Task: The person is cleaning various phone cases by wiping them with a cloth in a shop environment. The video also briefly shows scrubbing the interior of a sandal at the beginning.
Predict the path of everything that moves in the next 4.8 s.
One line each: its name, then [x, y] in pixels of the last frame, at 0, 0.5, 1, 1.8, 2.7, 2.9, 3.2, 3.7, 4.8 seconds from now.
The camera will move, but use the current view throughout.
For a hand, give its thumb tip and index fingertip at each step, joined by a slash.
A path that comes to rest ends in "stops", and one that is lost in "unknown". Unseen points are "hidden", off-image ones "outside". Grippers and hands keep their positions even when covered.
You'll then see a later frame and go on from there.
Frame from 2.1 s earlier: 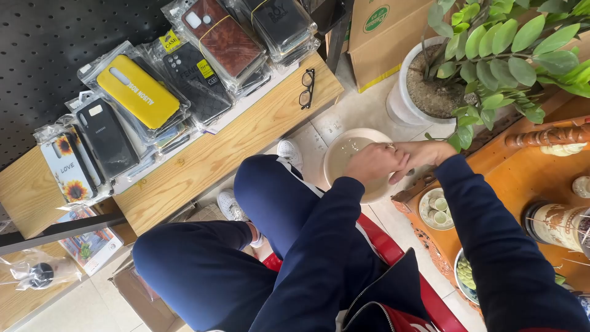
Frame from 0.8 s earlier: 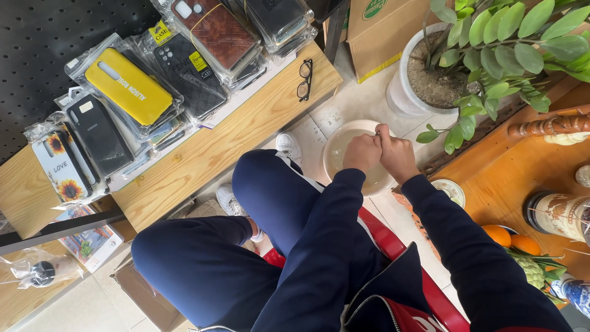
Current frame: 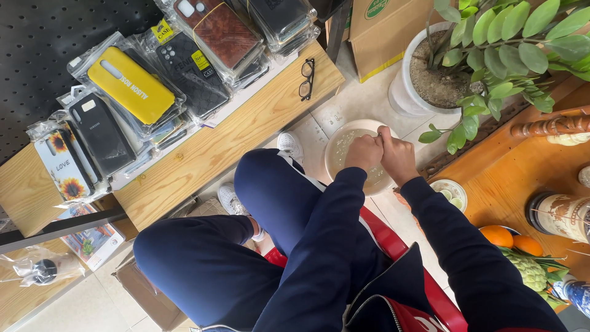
left hand: [378, 140]/[374, 152] [379, 140]/[374, 152] [378, 140]/[374, 152] [378, 140]/[374, 151] [377, 138]/[373, 150] [377, 139]/[373, 150] [377, 139]/[374, 151] [378, 134]/[374, 149] [201, 172]/[211, 158]
right hand: [379, 136]/[381, 136] [381, 136]/[382, 134] [381, 136]/[382, 134] [380, 137]/[382, 134] [379, 136]/[382, 133] [380, 136]/[381, 133] [380, 137]/[381, 133] [379, 142]/[380, 130] [206, 170]/[216, 159]

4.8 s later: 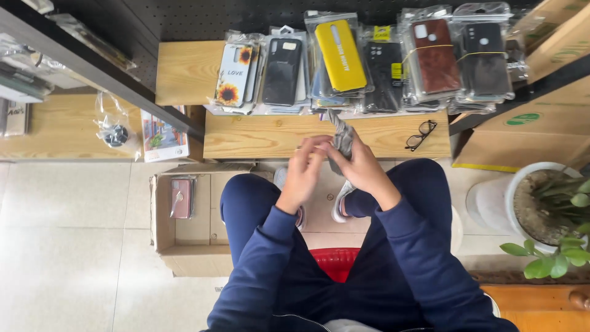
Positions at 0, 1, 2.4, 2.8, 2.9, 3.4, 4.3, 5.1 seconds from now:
gray cleaning cloth: [341, 140] [307, 140] [288, 153] [298, 142] [296, 140] [288, 132] [293, 137] [298, 146]
left hand: [322, 146]/[331, 137] [288, 140]/[295, 139] [250, 140]/[255, 129] [273, 130]/[288, 138] [276, 128]/[285, 143] [256, 135]/[265, 133] [289, 148]/[276, 131] [278, 139]/[274, 137]
right hand: [326, 146]/[334, 139] [315, 142]/[322, 134] [292, 161]/[297, 156] [298, 130]/[298, 134] [298, 131]/[300, 134] [317, 107]/[318, 118] [311, 141]/[304, 118] [302, 126]/[310, 121]

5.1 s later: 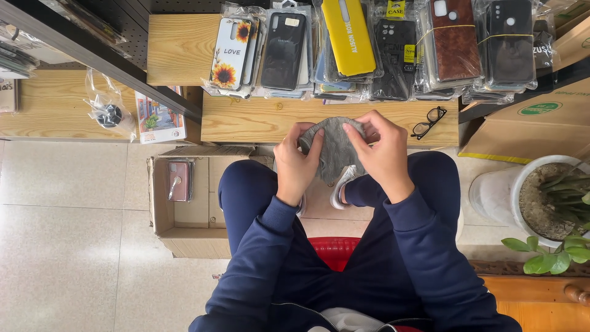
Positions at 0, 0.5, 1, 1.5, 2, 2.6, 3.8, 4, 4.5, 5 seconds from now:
gray cleaning cloth: [336, 146] [350, 131] [352, 142] [349, 145] [382, 123] [382, 124] [344, 138] [367, 118] [341, 142] [340, 146]
bagged sunflower LOVE phone case: [230, 53] [230, 53] [230, 53] [230, 53] [230, 53] [224, 47] [317, 121] [332, 135] [317, 127] [316, 125]
left hand: [319, 132]/[315, 129] [322, 137]/[341, 118] [351, 153]/[348, 149] [348, 150]/[348, 140] [301, 114]/[307, 114] [242, 66]/[204, 49] [307, 115]/[300, 106] [328, 128]/[322, 117] [314, 116]/[315, 102] [306, 115]/[307, 101]
right hand: [347, 126]/[357, 124] [333, 137]/[348, 117] [351, 120]/[360, 120] [338, 119]/[324, 120] [382, 104]/[361, 110] [380, 106]/[358, 121] [346, 135]/[342, 129] [370, 117]/[369, 115] [338, 136]/[339, 139] [334, 142]/[338, 146]

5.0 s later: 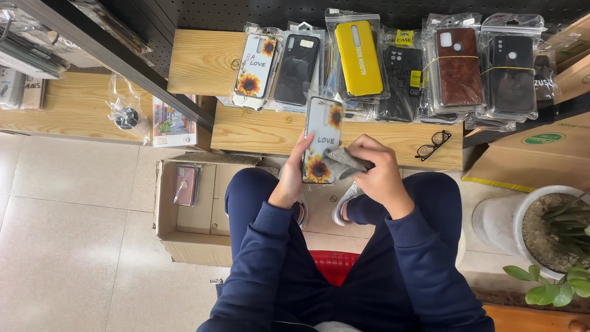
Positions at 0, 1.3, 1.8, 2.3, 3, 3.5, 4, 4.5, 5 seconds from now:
gray cleaning cloth: [346, 161] [356, 149] [338, 169] [347, 162] [333, 177] [338, 167] [343, 162] [356, 150] [349, 153]
bagged sunflower LOVE phone case: [324, 140] [334, 158] [331, 151] [334, 153] [327, 143] [316, 136] [316, 137] [336, 154] [336, 159]
left hand: [315, 130]/[317, 117] [319, 139]/[349, 139] [306, 131]/[338, 129] [308, 130]/[347, 130] [297, 126]/[333, 120] [288, 135]/[298, 127] [305, 129]/[307, 113] [313, 134]/[346, 134] [323, 134]/[353, 137]
right hand: [340, 157]/[344, 161] [349, 146]/[352, 147] [337, 164]/[338, 166] [334, 157]/[338, 158] [329, 172]/[329, 173] [337, 164]/[337, 166] [336, 158]/[341, 160] [345, 146]/[353, 148] [340, 152]/[349, 154]

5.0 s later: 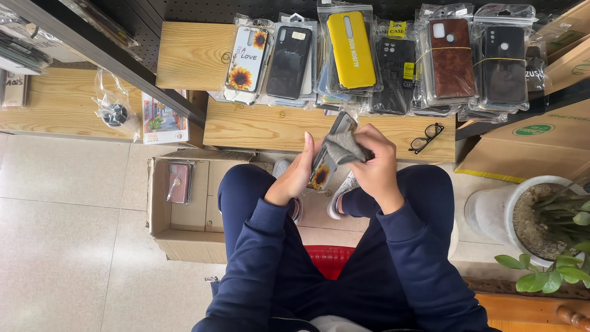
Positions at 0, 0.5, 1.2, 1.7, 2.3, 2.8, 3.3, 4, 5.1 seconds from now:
gray cleaning cloth: [344, 148] [353, 140] [361, 135] [346, 148] [371, 130] [358, 141] [338, 156] [326, 172] [383, 128]
bagged sunflower LOVE phone case: [331, 153] [332, 155] [325, 141] [313, 134] [334, 152] [331, 156] [329, 148] [325, 138] [341, 156]
left hand: [317, 128]/[347, 132] [321, 126]/[349, 134] [298, 128]/[326, 123] [280, 121]/[310, 119] [321, 134]/[352, 136] [321, 137]/[348, 140] [306, 125]/[341, 127] [285, 125]/[334, 120] [342, 158]/[354, 141]
right hand: [335, 146]/[344, 148] [346, 138]/[353, 141] [351, 134]/[357, 138] [334, 149]/[344, 153] [360, 127]/[366, 134] [348, 137]/[357, 138] [326, 156]/[334, 156] [320, 174]/[322, 173] [376, 125]/[381, 133]

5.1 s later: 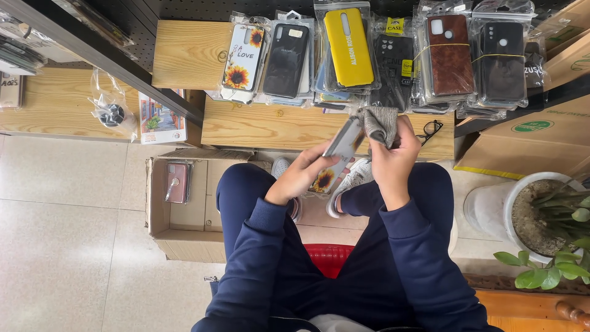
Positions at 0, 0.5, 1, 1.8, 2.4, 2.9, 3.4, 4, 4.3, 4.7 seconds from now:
gray cleaning cloth: [381, 125] [359, 135] [339, 155] [377, 126] [365, 133] [363, 133] [349, 141] [357, 135] [354, 138] [345, 144]
bagged sunflower LOVE phone case: [338, 154] [327, 146] [307, 131] [337, 158] [333, 155] [328, 156] [323, 142] [312, 141] stops
left hand: [340, 157]/[352, 139] [316, 144]/[327, 126] [291, 129]/[297, 115] [331, 162]/[344, 132] [331, 162]/[344, 133] [322, 147]/[340, 132] [319, 132]/[339, 108] [313, 132]/[314, 130] [300, 120]/[306, 120] [289, 118]/[309, 118]
right hand: [373, 123]/[379, 131] [348, 131]/[353, 131] [324, 158]/[333, 159] [364, 124]/[370, 132] [355, 132]/[361, 136] [356, 129]/[362, 132] [339, 142]/[344, 143] [349, 138]/[357, 143] [344, 138]/[350, 139] [341, 146]/[344, 145]

